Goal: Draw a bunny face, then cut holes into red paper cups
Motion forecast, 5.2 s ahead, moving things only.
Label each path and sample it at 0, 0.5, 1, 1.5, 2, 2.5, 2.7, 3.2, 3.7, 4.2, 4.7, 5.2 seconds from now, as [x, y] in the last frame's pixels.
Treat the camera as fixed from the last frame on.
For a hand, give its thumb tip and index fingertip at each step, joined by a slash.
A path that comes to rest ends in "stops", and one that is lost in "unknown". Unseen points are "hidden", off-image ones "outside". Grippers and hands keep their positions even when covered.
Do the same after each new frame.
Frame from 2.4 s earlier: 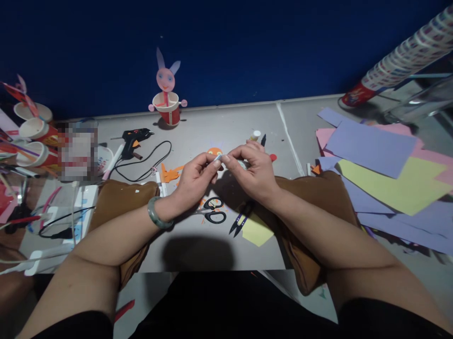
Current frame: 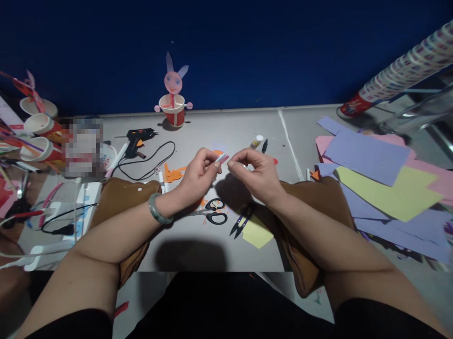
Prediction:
bundle of pink and blue straws: [221, 161] [223, 162] [223, 162] [217, 158] [218, 161] [219, 162] [221, 166] [230, 180] [227, 184] [228, 182] [227, 175] [221, 174]
roll of clear tape: [248, 168] [247, 168] [244, 169] [229, 164] [227, 163] stops
left hand: [223, 160]/[217, 161] [224, 163]/[220, 165] [223, 159]/[217, 165] [219, 152]/[212, 157] [224, 153]/[217, 163] [232, 170]/[220, 175] [230, 175]/[221, 181] [231, 180]/[227, 184] [232, 186]/[228, 188] [233, 185]/[225, 187] [234, 181]/[223, 172] [232, 181]/[228, 181]
right hand: [229, 161]/[232, 167] [227, 160]/[232, 169] [223, 163]/[227, 167] [223, 165]/[228, 152] [218, 168]/[234, 161] [232, 165]/[229, 152] [226, 162]/[228, 154] [228, 154]/[232, 152] [224, 159]/[231, 154] [229, 157]/[235, 152] [230, 160]/[234, 155] [230, 162]/[236, 156]

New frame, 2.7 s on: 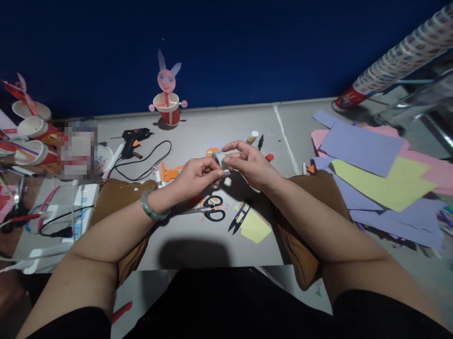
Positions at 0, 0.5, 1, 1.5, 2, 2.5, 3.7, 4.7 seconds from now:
bundle of pink and blue straws: [217, 163] [226, 177] [224, 181] [224, 179] [223, 172] [217, 171] [206, 153] [201, 168]
left hand: [226, 172]/[217, 178] [227, 176]/[224, 181] [229, 183]/[224, 185] [229, 182]/[221, 184] [230, 177]/[220, 169] [228, 177]/[224, 178] [211, 150]/[206, 151] [214, 147]/[211, 154]
right hand: [221, 159]/[223, 151] [223, 151]/[228, 149] [220, 156]/[227, 151] [223, 153]/[230, 149] [224, 157]/[230, 151] [225, 158]/[231, 153] [227, 163]/[237, 157] [224, 164]/[236, 157]

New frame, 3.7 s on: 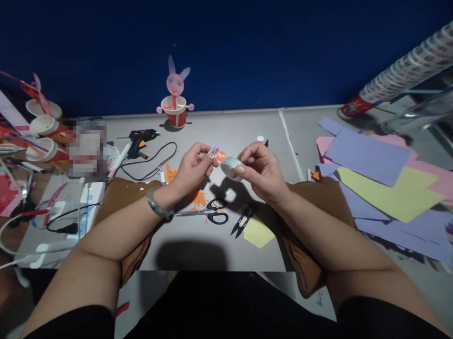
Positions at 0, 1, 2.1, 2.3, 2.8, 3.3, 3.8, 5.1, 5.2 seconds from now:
bundle of pink and blue straws: [212, 155] [207, 170] [203, 172] [202, 172] [197, 165] [191, 160] [186, 154] [206, 157] [206, 159]
roll of clear tape: [231, 167] [233, 165] [228, 161] [224, 161] [216, 152] [214, 151] [208, 138] [216, 139] [217, 140]
black-handled scissors: [206, 212] [206, 212] [206, 212] [206, 212] [206, 212] [209, 215] [216, 209] [225, 170] [227, 171]
left hand: [217, 153]/[212, 154] [221, 150]/[217, 157] [215, 146]/[208, 153] [215, 147]/[209, 153] [206, 139]/[199, 148] [199, 135]/[196, 142] [185, 129]/[187, 133] [192, 135]/[188, 149] [192, 135]/[187, 150]
right hand: [234, 167]/[243, 161] [231, 167]/[242, 161] [228, 165]/[237, 157] [227, 167]/[235, 157] [221, 219]/[222, 212] [225, 207]/[219, 205] [231, 213]/[234, 198] [234, 184]/[228, 190] [238, 183]/[229, 189]

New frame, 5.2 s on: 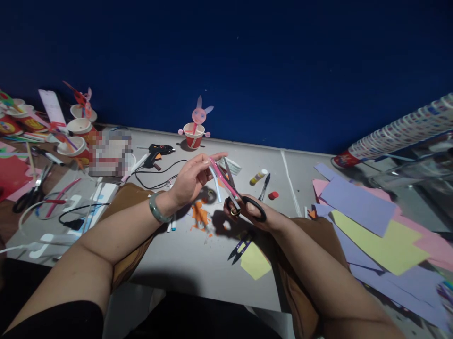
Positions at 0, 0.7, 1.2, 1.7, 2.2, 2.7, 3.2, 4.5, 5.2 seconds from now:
bundle of pink and blue straws: [220, 181] [224, 187] [224, 187] [224, 186] [223, 186] [211, 174] [208, 177] [226, 211] [223, 212]
roll of clear tape: [232, 167] [236, 170] [237, 170] [236, 170] [236, 169] [225, 156] [230, 164] [236, 188] [238, 188]
black-handled scissors: [236, 194] [234, 192] [234, 191] [233, 190] [234, 190] [251, 214] [216, 241] [220, 241] [220, 241]
left hand: [212, 159]/[205, 170] [216, 166]/[212, 174] [216, 165]/[213, 175] [217, 165]/[212, 174] [216, 164]/[213, 174] [204, 152]/[203, 161] [207, 153]/[205, 162] [232, 190]/[226, 198] [232, 189]/[222, 196]
right hand: [246, 206]/[235, 212] [244, 206]/[232, 212] [239, 203]/[233, 213] [244, 199]/[237, 214] [243, 201]/[236, 216] [262, 233]/[252, 220] [231, 251]/[228, 231] [238, 191]/[238, 194] [239, 191]/[239, 194]

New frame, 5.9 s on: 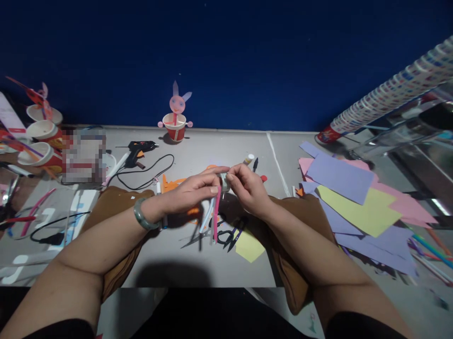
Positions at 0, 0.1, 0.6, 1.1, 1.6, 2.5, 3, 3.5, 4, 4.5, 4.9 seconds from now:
bundle of pink and blue straws: [213, 212] [214, 213] [208, 203] [207, 196] [208, 200] [204, 195] [203, 191] [212, 208] [205, 193] [201, 191] [198, 192]
roll of clear tape: [225, 182] [226, 183] [227, 180] [223, 173] [222, 174] [222, 173] [222, 171] [225, 171] [223, 169] [220, 168] [224, 171]
left hand: [222, 189]/[215, 198] [222, 190]/[216, 200] [217, 176]/[215, 183] [213, 173]/[211, 178] [213, 175]/[211, 182] [209, 171]/[210, 180] [206, 167]/[204, 178] [213, 178]/[213, 191] [206, 168]/[206, 178] [205, 165]/[204, 176] [204, 166]/[203, 177]
right hand: [227, 174]/[231, 181] [228, 173]/[231, 180] [231, 183]/[232, 187] [226, 184]/[227, 170] [228, 179]/[224, 181] [227, 183]/[224, 182] [226, 178]/[229, 180] [229, 173]/[233, 177] [230, 172]/[229, 165] [225, 175]/[225, 171] [227, 177]/[221, 169]

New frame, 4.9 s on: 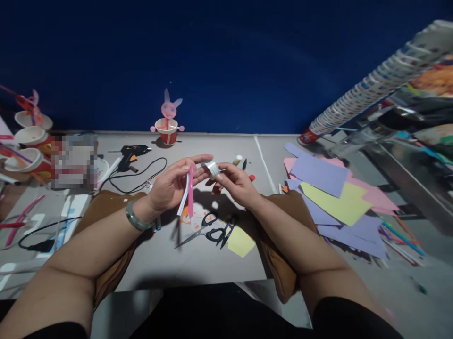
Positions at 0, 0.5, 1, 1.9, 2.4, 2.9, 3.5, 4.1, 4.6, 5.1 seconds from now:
bundle of pink and blue straws: [188, 189] [190, 186] [203, 183] [204, 178] [205, 185] [206, 184] [203, 184] [203, 186] [202, 187] [202, 190]
roll of clear tape: [212, 169] [216, 172] [257, 146] [272, 167] stops
left hand: [194, 166]/[193, 176] [194, 164]/[194, 175] [198, 163]/[199, 172] [201, 166]/[197, 171] [211, 181]/[202, 176] [208, 180]/[198, 179] [206, 172]/[200, 175] [206, 174]/[201, 176] [204, 172]/[200, 173] [205, 172]/[199, 172]
right hand: [216, 175]/[211, 169] [213, 184]/[216, 177] [253, 156]/[258, 154] [202, 169]/[205, 164] [205, 171]/[207, 174] [207, 169]/[209, 172] [204, 173]/[208, 173] [206, 172]/[209, 173] [204, 173]/[206, 175] [203, 175]/[205, 176]

